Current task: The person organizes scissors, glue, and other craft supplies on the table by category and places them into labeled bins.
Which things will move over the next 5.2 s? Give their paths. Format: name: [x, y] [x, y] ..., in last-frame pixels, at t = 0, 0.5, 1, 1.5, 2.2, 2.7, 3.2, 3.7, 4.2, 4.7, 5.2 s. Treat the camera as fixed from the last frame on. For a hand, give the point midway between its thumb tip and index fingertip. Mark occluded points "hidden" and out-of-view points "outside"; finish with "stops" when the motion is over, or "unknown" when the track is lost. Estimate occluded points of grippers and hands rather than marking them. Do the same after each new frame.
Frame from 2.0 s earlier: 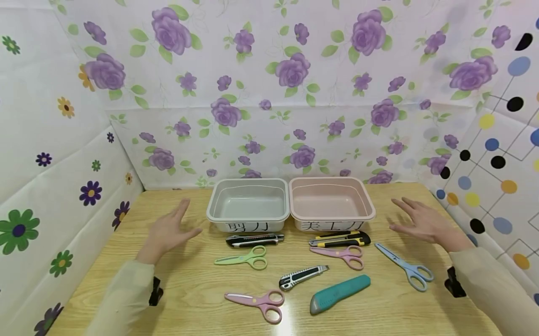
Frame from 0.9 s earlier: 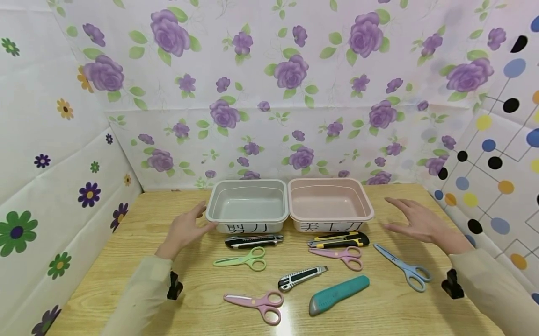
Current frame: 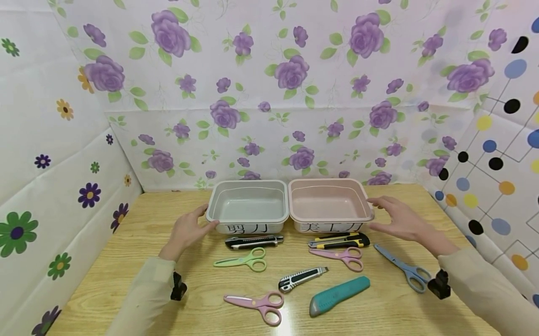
right hand: [362, 211] [344, 217] [317, 237] [295, 265] [272, 296] [265, 309] [266, 309] [266, 305] [270, 307] stops

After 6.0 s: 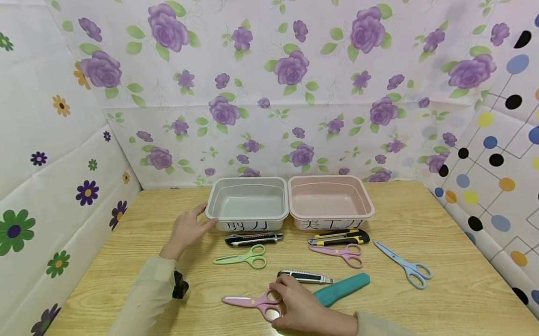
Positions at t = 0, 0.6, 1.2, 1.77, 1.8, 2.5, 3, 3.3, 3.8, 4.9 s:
pink scissors: [256, 302] [259, 301] [267, 283] [273, 270] [273, 269] [276, 241] [278, 225] [276, 218] [271, 207] [266, 200]
right hand: [268, 300] [271, 303] [278, 283] [285, 267] [285, 266] [286, 241] [289, 224] [286, 216] [280, 208] [273, 202]

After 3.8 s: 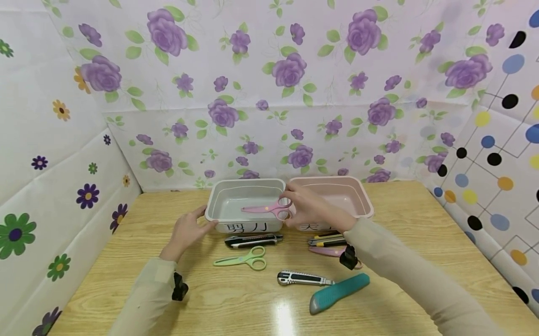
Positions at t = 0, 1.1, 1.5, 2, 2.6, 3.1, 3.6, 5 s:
pink scissors: [270, 208] [265, 201] [260, 200] [259, 203] [263, 207] [258, 205] [260, 212] [260, 212]
right hand: [279, 209] [272, 204] [268, 202] [264, 204] [265, 205] [262, 201] [262, 197] [263, 247]

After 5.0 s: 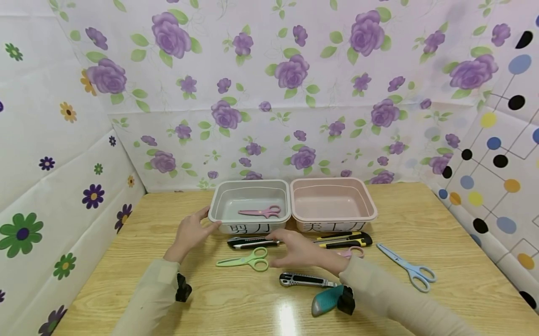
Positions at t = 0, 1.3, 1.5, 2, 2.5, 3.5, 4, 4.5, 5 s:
right hand: [265, 248] [256, 257] [256, 257] [256, 258] [256, 261] [257, 261] [257, 257] [255, 254] [255, 251]

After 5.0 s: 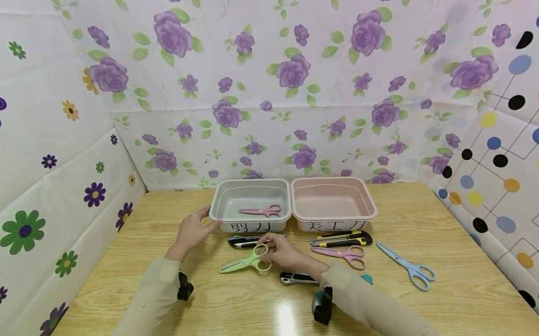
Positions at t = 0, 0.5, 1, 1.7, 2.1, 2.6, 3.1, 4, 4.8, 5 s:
light green scissors: [250, 260] [256, 257] [263, 250] [266, 238] [264, 226] [267, 215] [268, 208] [265, 204] [261, 208] [260, 210]
right hand: [256, 250] [262, 245] [268, 239] [272, 226] [271, 217] [273, 206] [274, 199] [270, 194] [265, 199] [264, 202]

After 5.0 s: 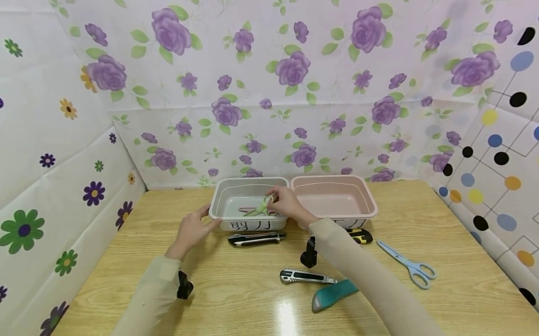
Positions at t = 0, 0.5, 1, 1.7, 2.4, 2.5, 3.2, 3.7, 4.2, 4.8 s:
pink scissors: [342, 252] [342, 252] [342, 252] [342, 252] [342, 252] [342, 252] [342, 252] [354, 248] [353, 249] [349, 250]
yellow and black utility knife: [359, 236] [359, 236] [359, 236] [359, 236] [359, 236] [359, 236] [359, 236] [346, 235] stops
right hand: [263, 200] [263, 200] [262, 191] [286, 193] [311, 216] [314, 222] [341, 243] [348, 247] [348, 251] [349, 253]

